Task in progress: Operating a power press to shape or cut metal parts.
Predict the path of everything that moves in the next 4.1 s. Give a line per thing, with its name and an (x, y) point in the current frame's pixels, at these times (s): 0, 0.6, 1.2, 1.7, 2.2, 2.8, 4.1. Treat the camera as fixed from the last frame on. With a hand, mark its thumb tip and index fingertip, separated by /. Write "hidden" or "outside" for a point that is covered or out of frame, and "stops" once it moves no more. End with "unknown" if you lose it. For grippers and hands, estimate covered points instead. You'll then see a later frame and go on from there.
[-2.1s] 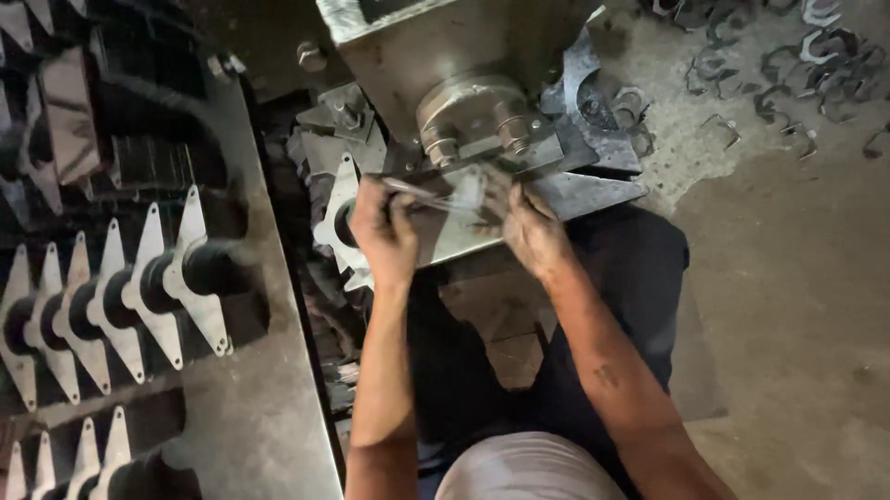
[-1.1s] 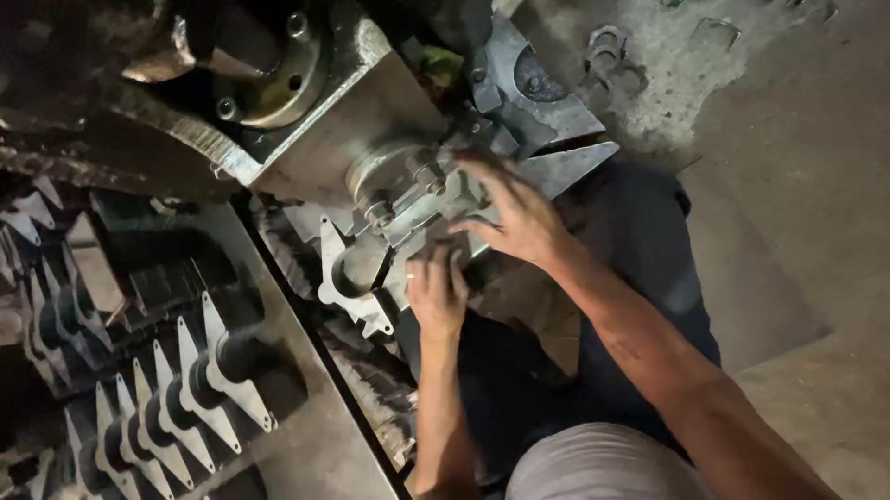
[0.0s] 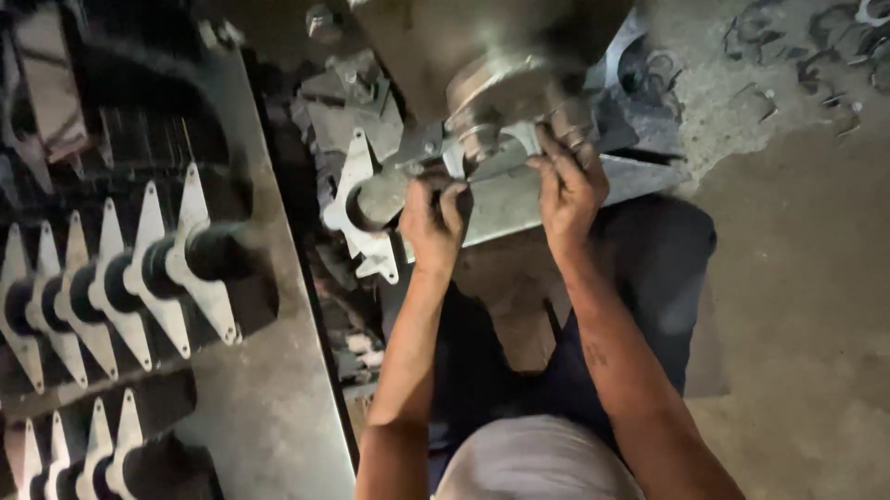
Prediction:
silver notched metal plate: (341, 211) (363, 172) (467, 171) (467, 159) (476, 162) (490, 144) (473, 125)
left hand: (451, 183)/(447, 186) (342, 199)/(322, 192) (458, 174)/(456, 194) (468, 205)/(462, 206) (443, 177)/(441, 165) (469, 183)/(473, 160) (494, 160)/(507, 130)
right hand: (543, 155)/(541, 132) (539, 154)/(552, 146) (510, 206)/(498, 216) (512, 174)/(494, 196) (538, 149)/(511, 134) (497, 201)/(483, 202) (532, 144)/(546, 121)

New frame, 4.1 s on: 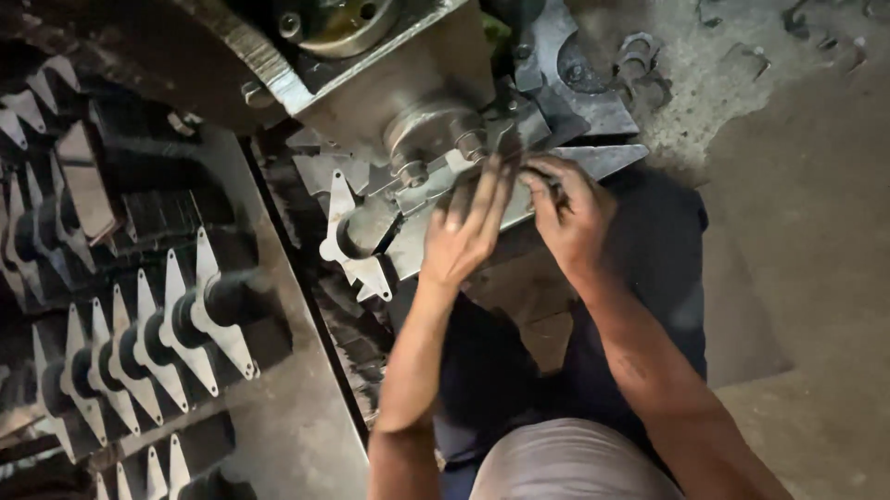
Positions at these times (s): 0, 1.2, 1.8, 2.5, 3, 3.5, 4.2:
silver notched metal plate: (466, 164) (486, 170) (478, 170) hidden hidden hidden hidden
silver notched metal plate: (335, 244) (335, 244) (341, 236) (436, 230) (451, 189) (456, 206) (480, 172)
left hand: (489, 199)/(496, 171) (448, 224)/(451, 223) (387, 247)/(354, 234) (441, 221)/(441, 239) (464, 214)/(461, 218) (476, 240)/(456, 229) (471, 213)/(465, 204)
right hand: (523, 179)/(533, 155) (524, 183)/(521, 161) (511, 182)/(529, 165) (505, 245)/(491, 259) (506, 205)/(502, 227) (540, 180)/(499, 227) (515, 224)/(503, 232)

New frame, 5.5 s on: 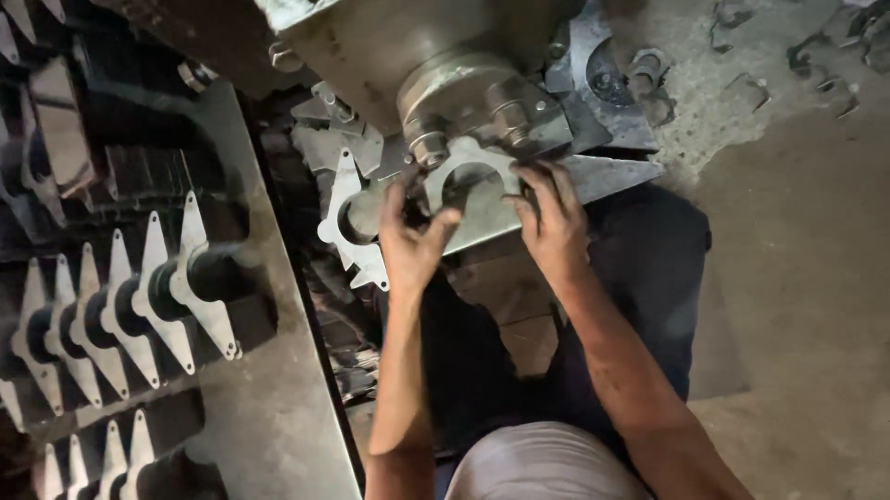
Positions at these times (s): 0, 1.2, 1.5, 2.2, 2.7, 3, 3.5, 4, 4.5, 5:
silver notched metal plate: (469, 154) (492, 149) hidden hidden hidden hidden hidden hidden hidden hidden
silver notched metal plate: (334, 226) (342, 202) (412, 257) (437, 200) (429, 198) (439, 197) (435, 225) (520, 142) (519, 143) (497, 168)
left hand: (457, 204)/(430, 174) (330, 232)/(325, 248) (397, 235)/(392, 241) (449, 232)/(447, 243) (455, 242)/(435, 232) (422, 214)/(423, 194) (406, 215)/(408, 220) (457, 210)/(461, 207) (467, 211)/(468, 204) (488, 180)/(500, 146)
right hand: (510, 194)/(521, 165) (543, 164)/(545, 161) (556, 190)/(536, 222) (481, 211)/(478, 235) (522, 194)/(478, 228) (525, 179)/(499, 166) (511, 187)/(492, 179) (502, 195)/(487, 187) (503, 193)/(483, 181) (520, 174)/(534, 151)

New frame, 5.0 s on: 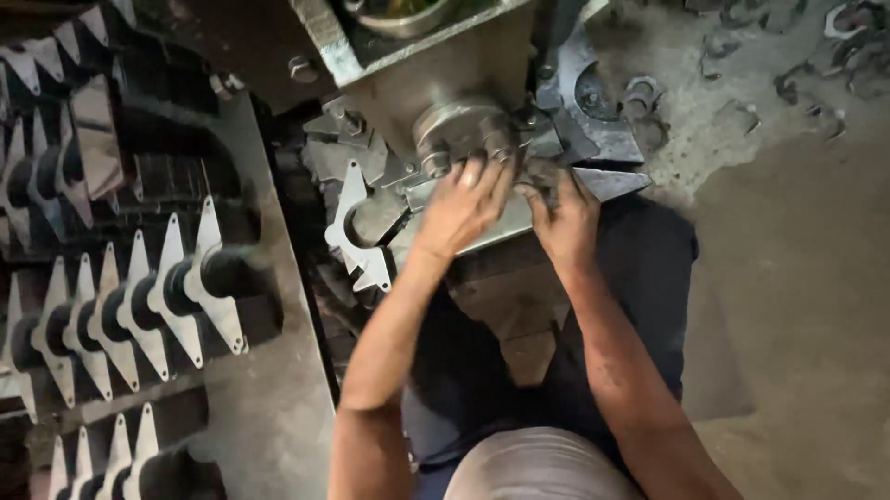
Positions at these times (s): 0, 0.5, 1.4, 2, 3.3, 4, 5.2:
silver notched metal plate: (503, 174) (475, 160) (484, 160) hidden hidden hidden hidden
silver notched metal plate: (341, 232) (341, 232) (352, 199) (459, 214) (475, 186) (516, 135) (465, 151)
left hand: (491, 187)/(505, 154) (446, 214)/(427, 198) (333, 217)/(314, 218) (441, 205)/(439, 231) (450, 203)/(449, 179) (464, 201)/(465, 197) (436, 207)/(416, 189)
right hand: (523, 183)/(538, 161) (526, 184)/(520, 162) (514, 175)/(526, 169) (492, 234)/(482, 253) (523, 180)/(497, 190) (497, 183)/(487, 175) (504, 173)/(511, 147)

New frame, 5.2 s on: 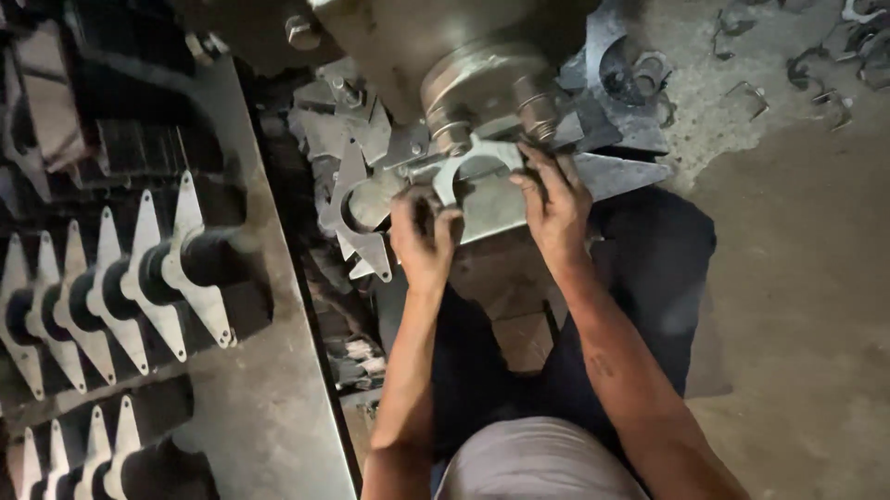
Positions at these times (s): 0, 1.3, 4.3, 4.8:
dark grey notched metal plate: (335, 215) (355, 216) hidden hidden
left hand: (448, 208)/(428, 190) (342, 213)/(321, 227) unknown
right hand: (517, 174)/(524, 148) (525, 170)/(537, 160) unknown

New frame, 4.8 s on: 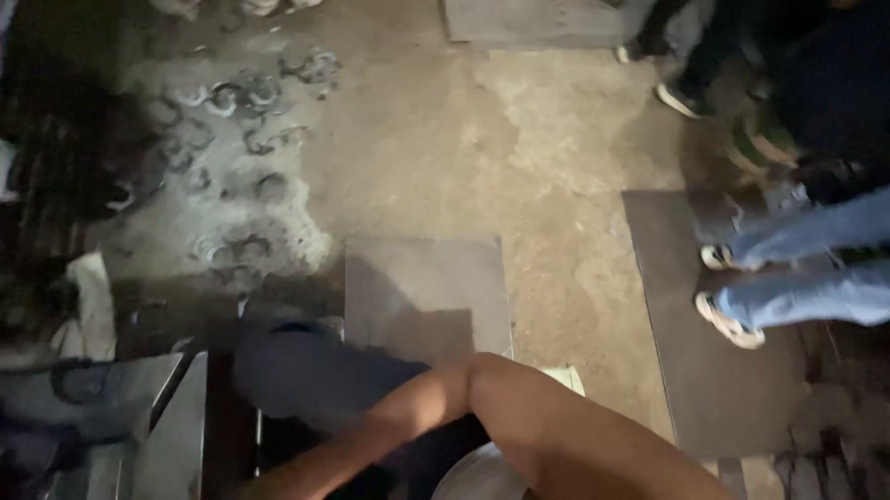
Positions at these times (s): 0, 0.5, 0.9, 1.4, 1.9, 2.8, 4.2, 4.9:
left hand: (178, 366)/(181, 362) outside outside outside outside outside outside outside

